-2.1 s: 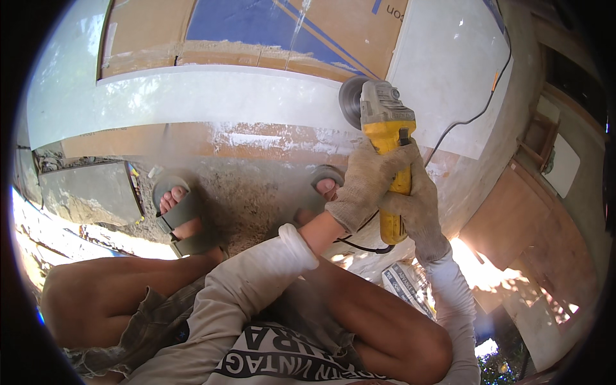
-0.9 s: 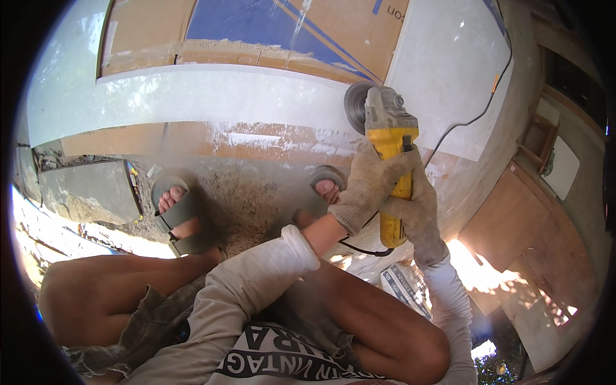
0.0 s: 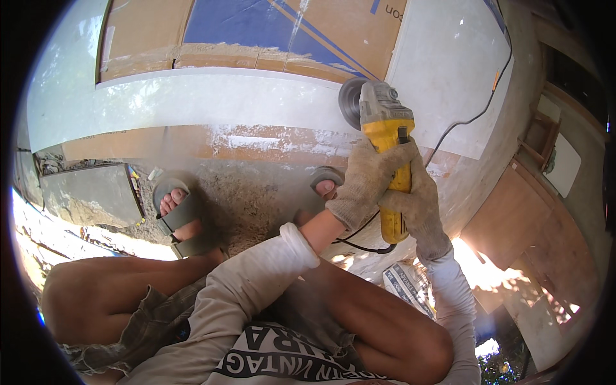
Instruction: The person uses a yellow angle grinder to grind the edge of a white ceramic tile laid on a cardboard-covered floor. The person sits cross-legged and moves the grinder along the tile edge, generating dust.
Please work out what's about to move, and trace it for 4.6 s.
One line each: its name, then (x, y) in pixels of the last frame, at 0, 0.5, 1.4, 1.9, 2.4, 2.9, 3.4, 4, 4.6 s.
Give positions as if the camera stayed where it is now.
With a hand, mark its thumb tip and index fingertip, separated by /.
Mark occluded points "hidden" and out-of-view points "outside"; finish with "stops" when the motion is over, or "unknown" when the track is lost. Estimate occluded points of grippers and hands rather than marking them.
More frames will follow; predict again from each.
yellow angle grinder: (388, 142) (396, 148) (404, 164) (389, 162) (388, 151) (385, 147) (389, 148) stops
left hand: (410, 146)/(403, 144) (416, 154)/(411, 145) (424, 178)/(416, 162) (412, 174)/(406, 163) (409, 159)/(403, 151) (406, 155)/(397, 148) (407, 156)/(401, 151) stops
right hand: (379, 194)/(400, 139) (387, 198)/(405, 148) (384, 238)/(414, 189) (375, 237)/(401, 193) (378, 227)/(404, 179) (377, 221)/(400, 174) (378, 221)/(403, 175) stops

